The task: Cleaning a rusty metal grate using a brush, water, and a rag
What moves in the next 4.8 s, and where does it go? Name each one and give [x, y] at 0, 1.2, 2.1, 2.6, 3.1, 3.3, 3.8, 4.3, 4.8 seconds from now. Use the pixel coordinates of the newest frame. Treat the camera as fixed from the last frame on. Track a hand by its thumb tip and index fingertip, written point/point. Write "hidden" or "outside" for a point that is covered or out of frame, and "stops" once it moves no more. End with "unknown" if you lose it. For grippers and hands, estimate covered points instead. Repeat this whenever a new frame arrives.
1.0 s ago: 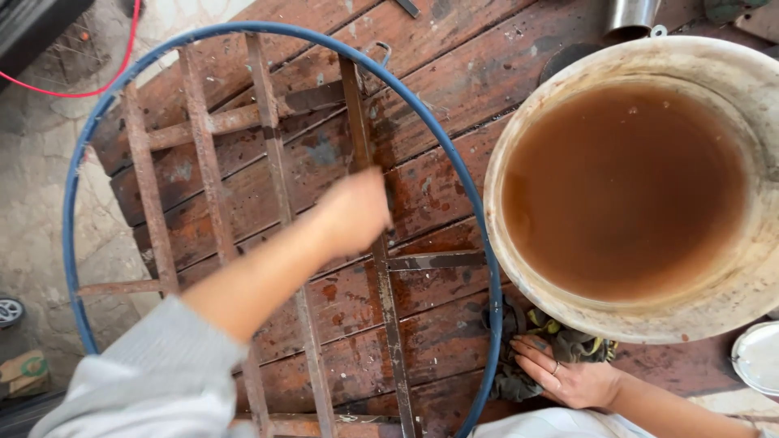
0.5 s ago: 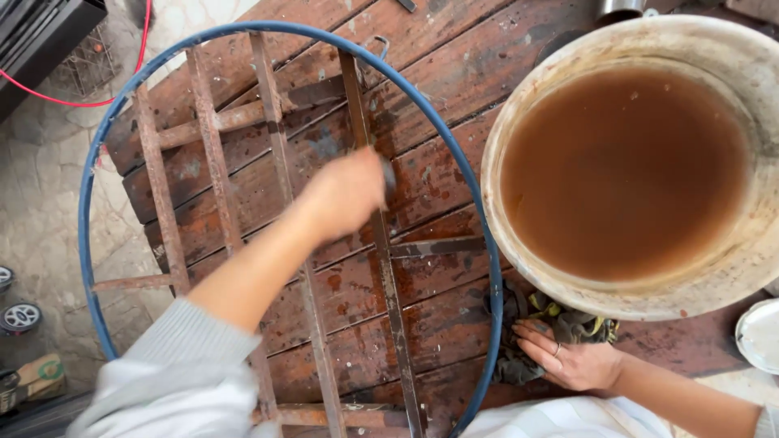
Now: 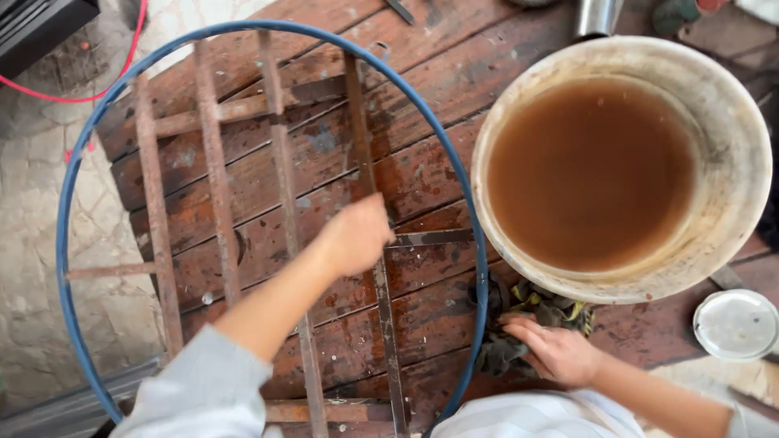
dark scrubbing block (brush): hidden [318, 302] [323, 323] [314, 345] [424, 305] [495, 267] [589, 195] [596, 175] [637, 127]
dirty gray and yellow rag: [531, 325] [400, 190] [385, 215] [353, 349] outside outside [421, 356] [390, 407] outside
left hand: [381, 249]/[377, 245] [289, 320]/[312, 300] [283, 339]/[312, 305] [279, 368]/[306, 335] [387, 338]/[392, 282] [484, 320]/[441, 275] [428, 363]/[394, 350] outside/[327, 427] outside
right hand: [520, 355]/[506, 327] [371, 138]/[354, 100] [382, 222]/[365, 182] [377, 328]/[334, 293] [471, 350]/[452, 326] [537, 309]/[537, 297] [586, 204]/[588, 188] [610, 171]/[608, 167] [684, 103]/[682, 104]

